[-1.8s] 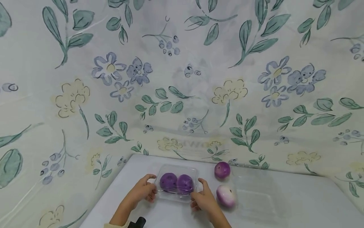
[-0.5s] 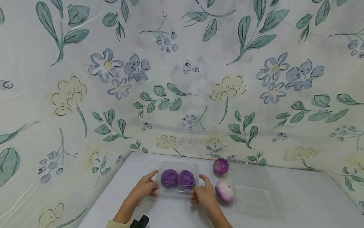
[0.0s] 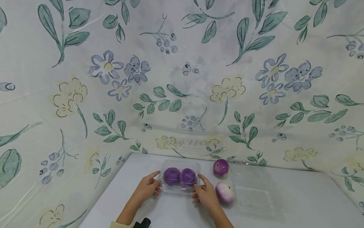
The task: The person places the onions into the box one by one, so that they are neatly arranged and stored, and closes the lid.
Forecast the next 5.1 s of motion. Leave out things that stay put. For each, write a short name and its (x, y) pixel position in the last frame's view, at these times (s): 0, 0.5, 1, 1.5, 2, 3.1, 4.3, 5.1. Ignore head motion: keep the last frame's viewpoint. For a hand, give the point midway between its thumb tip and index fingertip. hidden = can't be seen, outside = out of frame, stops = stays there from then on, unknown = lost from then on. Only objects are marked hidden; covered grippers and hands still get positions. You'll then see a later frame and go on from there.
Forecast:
left hand: (152, 175) (152, 175) (152, 174) (149, 169) (150, 173) (144, 170) (150, 168) (176, 170)
right hand: (188, 178) (188, 178) (189, 178) (182, 175) (209, 180) (254, 188) (254, 189) (255, 191)

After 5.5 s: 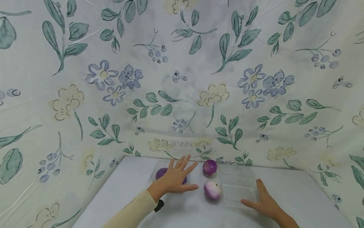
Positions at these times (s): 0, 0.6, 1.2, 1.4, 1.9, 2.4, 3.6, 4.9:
white and purple onion: (212, 190) (212, 190) (213, 190) (214, 191) (214, 196) (214, 194) (230, 179) (250, 187)
left hand: (188, 173) (209, 183) (210, 187) (210, 190) (208, 197) (207, 195) (227, 178) (242, 185)

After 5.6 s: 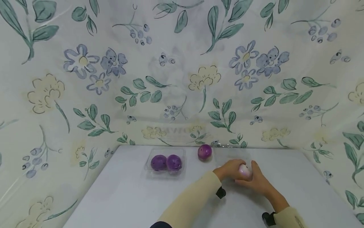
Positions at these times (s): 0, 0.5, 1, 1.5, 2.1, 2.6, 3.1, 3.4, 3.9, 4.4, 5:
magenta purple onion: (205, 152) (205, 152) (205, 152) (205, 152) (206, 149) (207, 150) (207, 152) (206, 153) (208, 148) (212, 148) (218, 153)
left hand: (237, 171) (239, 169) (235, 159) (213, 144) (204, 145) (203, 149) (203, 150) (200, 151) (202, 146) (207, 146) (214, 152)

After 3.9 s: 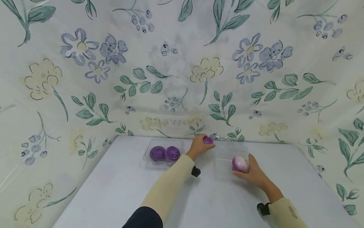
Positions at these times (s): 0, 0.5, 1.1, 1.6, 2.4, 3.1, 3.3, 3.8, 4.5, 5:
magenta purple onion: (207, 142) (211, 142) (217, 146) (222, 154) (226, 162) (226, 163) (226, 164) (225, 167) stops
left hand: (201, 140) (206, 140) (213, 146) (219, 154) (221, 162) (221, 165) (221, 165) (219, 156) (202, 146) (204, 148)

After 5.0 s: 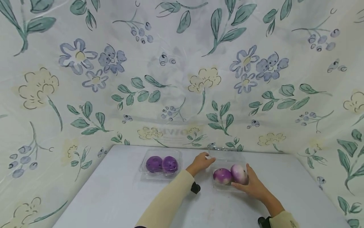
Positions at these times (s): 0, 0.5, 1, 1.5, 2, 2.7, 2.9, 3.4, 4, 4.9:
left hand: (202, 157) (202, 156) (203, 155) (203, 154) (205, 152) (207, 152) (207, 155) (208, 164) (207, 166) (203, 170)

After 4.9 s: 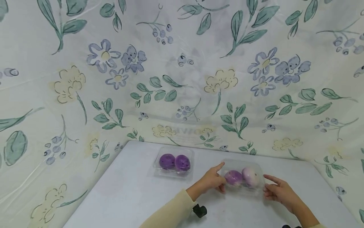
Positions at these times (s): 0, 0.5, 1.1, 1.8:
clear plastic clamshell box: (242, 178) (242, 177) (241, 176) (238, 170)
white and purple onion: (251, 177) (251, 176) (249, 175) (246, 169)
magenta purple onion: (233, 178) (233, 177) (232, 176) (229, 170)
right hand: (254, 179) (254, 179) (253, 179) (247, 174)

